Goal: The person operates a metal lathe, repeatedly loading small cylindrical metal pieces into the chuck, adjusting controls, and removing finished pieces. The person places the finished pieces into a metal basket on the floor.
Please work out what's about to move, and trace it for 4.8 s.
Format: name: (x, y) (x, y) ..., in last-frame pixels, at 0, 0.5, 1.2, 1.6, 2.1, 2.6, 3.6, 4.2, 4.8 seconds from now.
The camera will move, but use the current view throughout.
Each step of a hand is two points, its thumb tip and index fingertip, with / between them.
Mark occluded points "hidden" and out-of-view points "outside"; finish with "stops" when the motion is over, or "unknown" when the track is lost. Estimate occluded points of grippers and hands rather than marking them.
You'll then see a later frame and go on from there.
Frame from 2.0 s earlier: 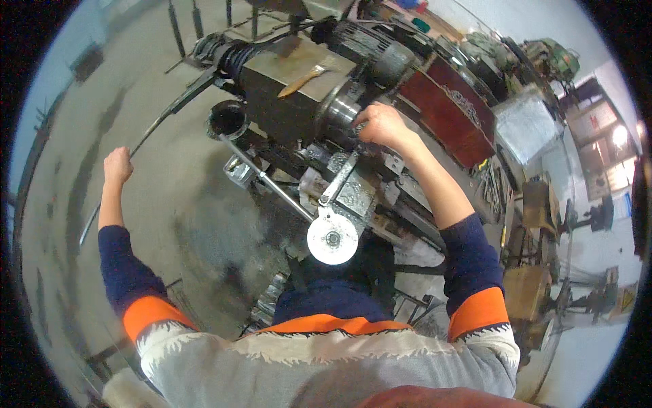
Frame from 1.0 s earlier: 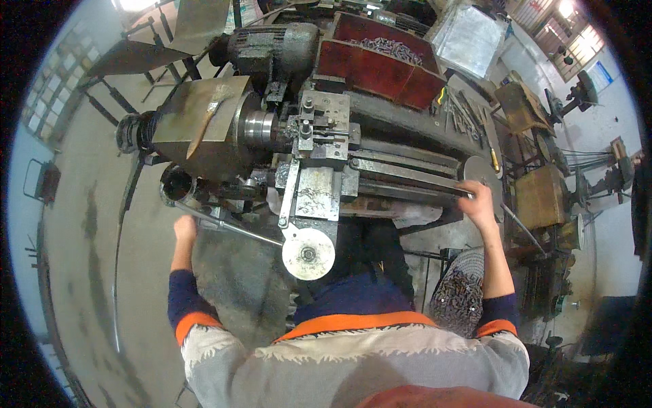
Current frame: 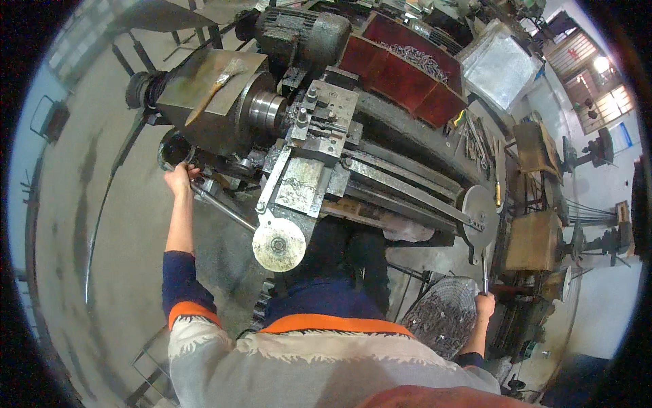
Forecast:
steel cross-slide lever with bright disc: (219, 205) (216, 203) (198, 247) (199, 248) (200, 248) (195, 259) stops
steel carriage lever with gray disc: (485, 286) (479, 291) (487, 289) (480, 288) (483, 287) (503, 278) (496, 289) stops
left hand: (184, 161)/(182, 164) (182, 162)/(181, 163) (151, 233)/(152, 233) (150, 241)/(152, 238) (149, 240)/(149, 239) (147, 235)/(143, 237) (210, 182)/(205, 178) (248, 157)/(245, 150) (273, 148)/(271, 142)
right hand: (480, 297)/(482, 295) (475, 298)/(479, 300) (487, 289)/(490, 293) (475, 299)/(478, 303) (479, 291)/(483, 296) (496, 275)/(505, 272) (475, 237)/(479, 225) (462, 254)/(464, 243) (454, 249)/(457, 235)

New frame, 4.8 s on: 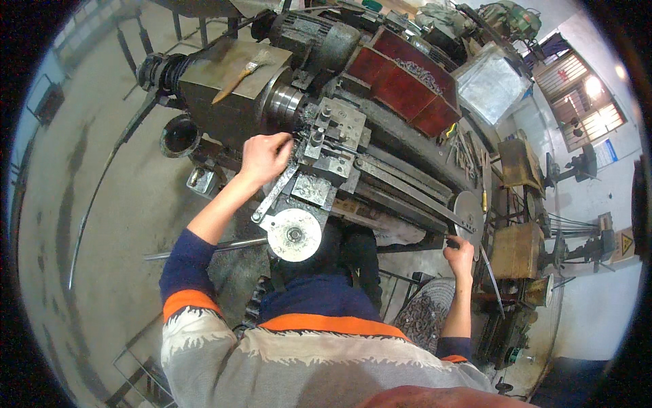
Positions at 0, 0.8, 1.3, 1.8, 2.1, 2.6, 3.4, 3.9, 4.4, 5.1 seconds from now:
long steel chuck lever: (104, 175) (106, 169) (121, 197) (127, 199) (127, 199) (127, 199) (131, 185) (104, 170) (110, 153) (131, 160)
small cylindrical metal piece: (305, 111) (305, 111) (307, 107) (301, 115) (318, 131) (304, 143) (305, 115) (309, 105) (306, 112) (306, 112)
left hand: (291, 143)/(289, 137) (94, 202)/(84, 193) (120, 237)/(114, 249) (189, 159)/(194, 168) (312, 127)/(323, 140) (296, 146)/(295, 148) (121, 230)/(116, 225) (91, 202)/(90, 200) (94, 184)/(93, 172) (178, 186)/(174, 173)
right hand: (448, 249)/(450, 236) (344, 113)/(332, 102) (308, 107)/(311, 105) (321, 141)/(307, 119) (324, 163)/(321, 141) (324, 158)/(311, 145) (311, 123)/(307, 116) (327, 118)/(319, 105) (464, 199)/(461, 188) (481, 258)/(489, 249)

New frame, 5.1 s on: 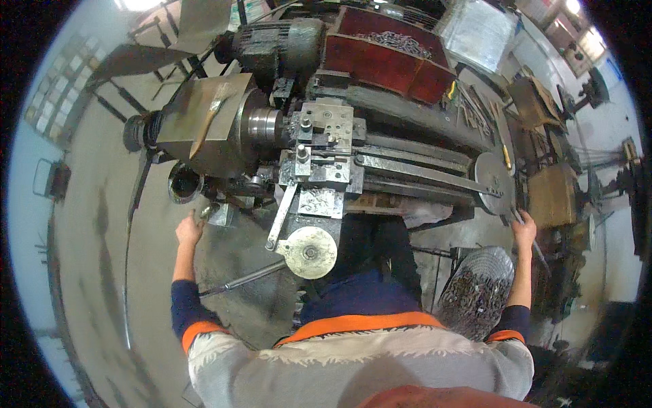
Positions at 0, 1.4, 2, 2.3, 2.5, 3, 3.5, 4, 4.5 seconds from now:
long steel chuck lever: (128, 224) (128, 224) (128, 224) (128, 224) (128, 224) (128, 224) (128, 224) (128, 224) (133, 263)
steel cross-slide lever with bright disc: (239, 282) (230, 273) (239, 226) (239, 229) (236, 229) (235, 226) stops
steel carriage lever with gray disc: (533, 244) (506, 254) (517, 245) (507, 253) (510, 252) (529, 231) stops
small cylindrical metal piece: (286, 126) (286, 126) (286, 126) (286, 126) (286, 126) (286, 126) (286, 126) (286, 126) (274, 132)
left hand: (199, 226)/(192, 215) (173, 264)/(172, 259) (189, 194)/(186, 191) (187, 194)/(186, 191) (187, 194)/(186, 191) (192, 190)/(190, 190) (213, 214)/(204, 216) (209, 223)/(202, 222) (127, 302)/(133, 310)
right hand: (513, 220)/(520, 209) (503, 258)/(506, 258) (514, 247)/(518, 249) (504, 257)/(508, 261) (508, 252)/(513, 256) (522, 226)/(530, 224) (491, 256)/(498, 248) (482, 189)/(482, 173) (284, 142)/(281, 133)

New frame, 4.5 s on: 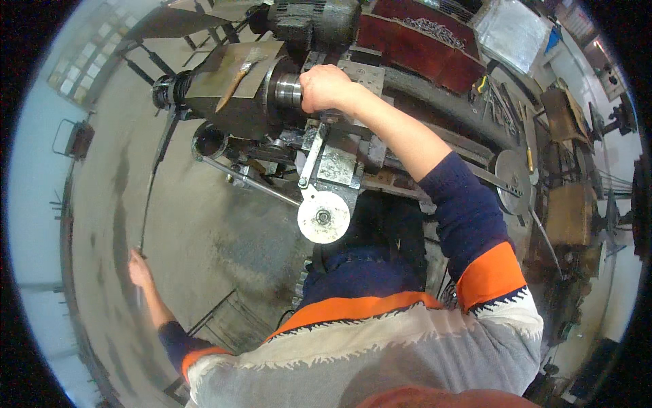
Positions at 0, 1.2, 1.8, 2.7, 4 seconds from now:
long steel chuck lever: (148, 204) (184, 192) stops
small cylindrical metal piece: (307, 93) (389, 176) (385, 166) hidden hidden
left hand: (135, 246)/(140, 255) (386, 182)/(395, 168) (381, 171)/(387, 159) (283, 160)/(280, 154) (301, 152)/(300, 141)
right hand: (315, 104)/(314, 95) (410, 213)/(392, 186) (404, 200)/(387, 179) (417, 127)/(417, 103) (484, 246)/(490, 226)

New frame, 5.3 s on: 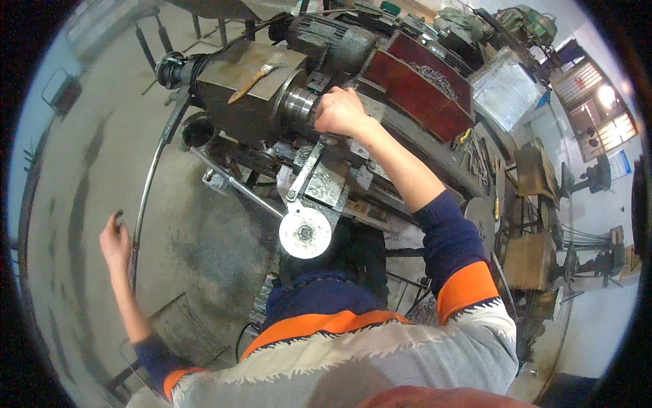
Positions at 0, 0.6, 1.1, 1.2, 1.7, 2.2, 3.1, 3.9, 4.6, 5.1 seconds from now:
long steel chuck lever: (144, 199) (139, 196) (134, 191) (118, 199) (114, 182) (119, 158) (124, 162) stops
steel cross-slide lever with bright disc: (237, 185) (237, 185) (237, 185) (237, 185) (237, 185) (237, 185) (237, 185) (244, 191) (237, 187) (218, 238)
steel carriage lever with gray disc: (503, 283) hidden hidden hidden hidden hidden (504, 283) (479, 297) (482, 295) (484, 299)
left hand: (126, 224)/(123, 210) (129, 258)/(124, 251) (115, 252)/(112, 248) (103, 244)/(101, 241) (90, 227)/(90, 219) (100, 194)/(97, 185) (189, 158)/(190, 165) (210, 149)/(210, 151) (203, 149)/(204, 153) (163, 229)/(167, 231)
right hand: (327, 123)/(324, 119) (331, 127)/(323, 119) (335, 125)/(326, 116) (332, 123)/(323, 114) (337, 124)/(327, 115) (336, 128)/(331, 120) (494, 283)/(501, 275) (473, 305)/(476, 307) (476, 296)/(481, 302) (479, 301)/(483, 306)

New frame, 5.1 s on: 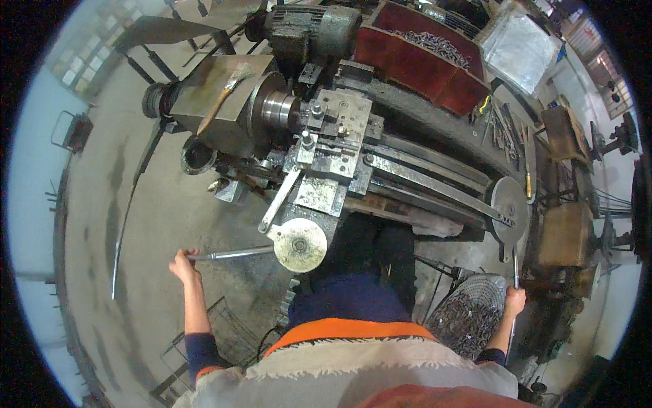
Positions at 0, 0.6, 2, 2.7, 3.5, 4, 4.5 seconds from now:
long steel chuck lever: (131, 199) (131, 199) (131, 199) (136, 202) (142, 236) stops
steel carriage lever with gray disc: (515, 291) (508, 289) (530, 286) stops
small cylindrical metal piece: (301, 113) (301, 113) (301, 113) (294, 111) (297, 110) (305, 145) (307, 109)
left hand: (180, 249)/(184, 250) (183, 239)/(184, 238) (223, 191)/(218, 186) (127, 233)/(123, 238) (189, 184)/(198, 183) (296, 154)/(308, 166) (168, 197)/(160, 184)
right hand: (512, 289)/(516, 294) (504, 296)/(507, 301) (503, 269)/(507, 260) (298, 114)/(299, 109) (309, 119)/(299, 108) (318, 182)/(305, 168) (314, 118)/(317, 112)

